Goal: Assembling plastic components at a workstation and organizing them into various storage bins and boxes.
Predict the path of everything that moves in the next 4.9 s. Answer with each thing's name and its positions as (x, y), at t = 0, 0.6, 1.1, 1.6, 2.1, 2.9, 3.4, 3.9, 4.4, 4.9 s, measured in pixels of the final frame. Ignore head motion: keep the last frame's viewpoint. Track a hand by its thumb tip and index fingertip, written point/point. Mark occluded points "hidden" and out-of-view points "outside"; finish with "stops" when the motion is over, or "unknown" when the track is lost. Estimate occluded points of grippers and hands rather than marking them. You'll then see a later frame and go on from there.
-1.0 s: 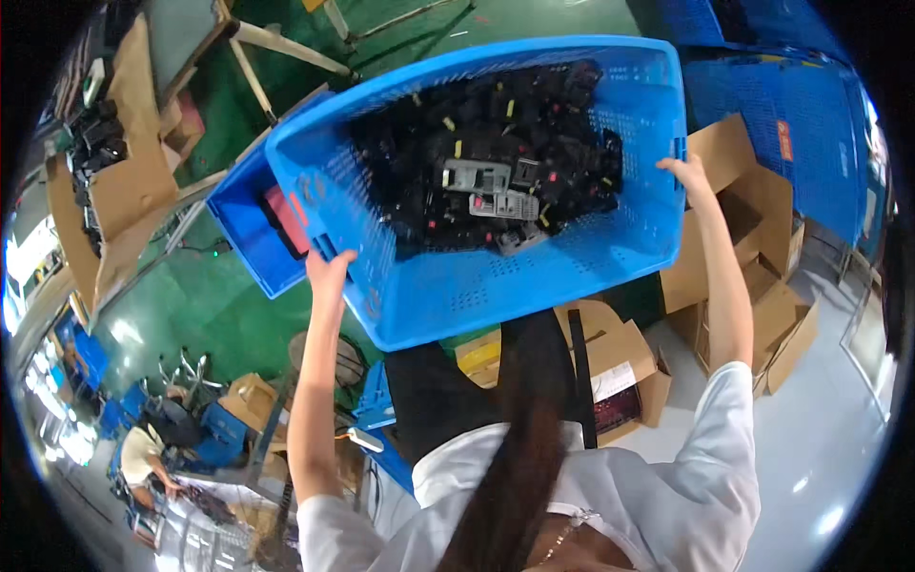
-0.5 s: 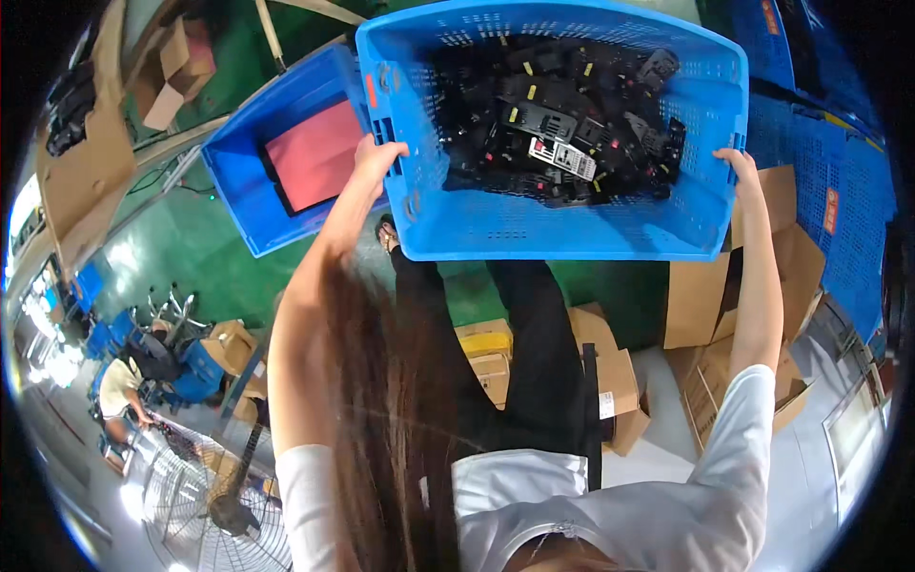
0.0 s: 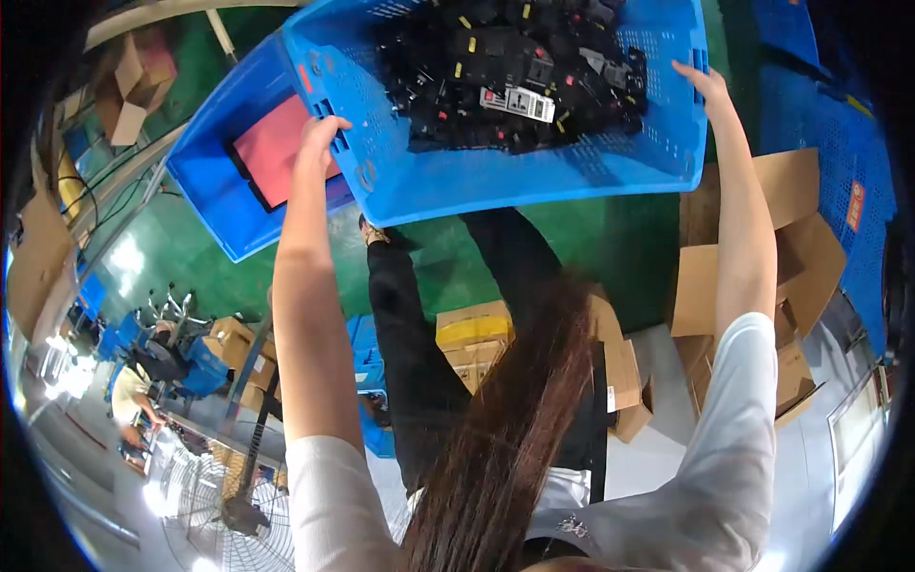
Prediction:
blue perforated crate of black plastic parts: (508, 89) (481, 53) stops
left hand: (348, 123)/(345, 117) (389, 186)/(391, 182) (426, 201)/(433, 188) (274, 235)/(275, 239) (278, 174)/(285, 168) (640, 82)/(618, 79) unknown
right hand: (672, 62)/(678, 65) (597, 132)/(596, 126) (450, 229)/(449, 216) (604, 185)/(600, 164) (582, 318)/(578, 315) (738, 259)/(733, 254) unknown

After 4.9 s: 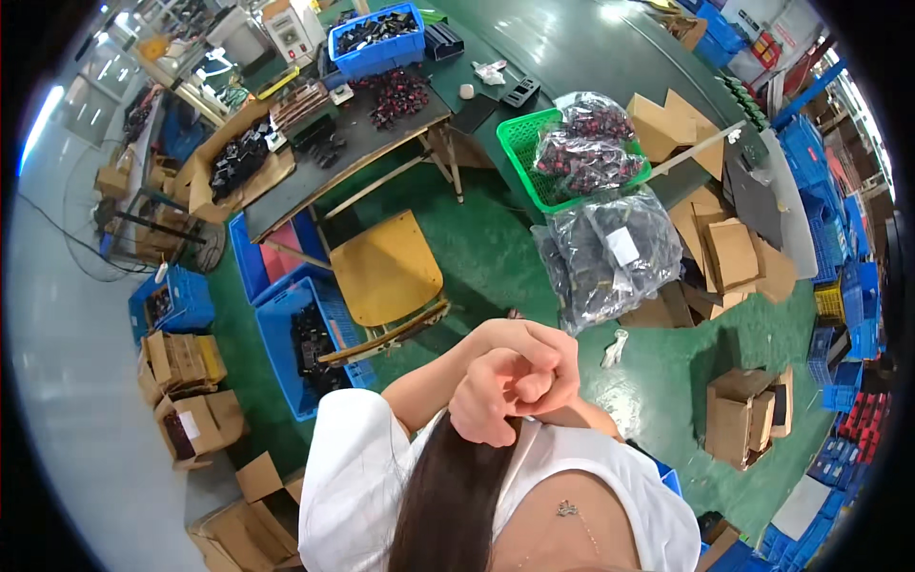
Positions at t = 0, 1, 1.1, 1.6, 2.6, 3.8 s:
left hand: (487, 413)/(486, 405) (665, 168)/(649, 192) (663, 164)/(647, 187) (621, 100)/(622, 129) (449, 132)/(443, 131) (230, 222)/(223, 222)
right hand: (571, 382)/(557, 412) (671, 159)/(699, 185) (669, 151)/(698, 180) (632, 91)/(671, 109) (482, 155)/(488, 154) (398, 158)/(396, 156)

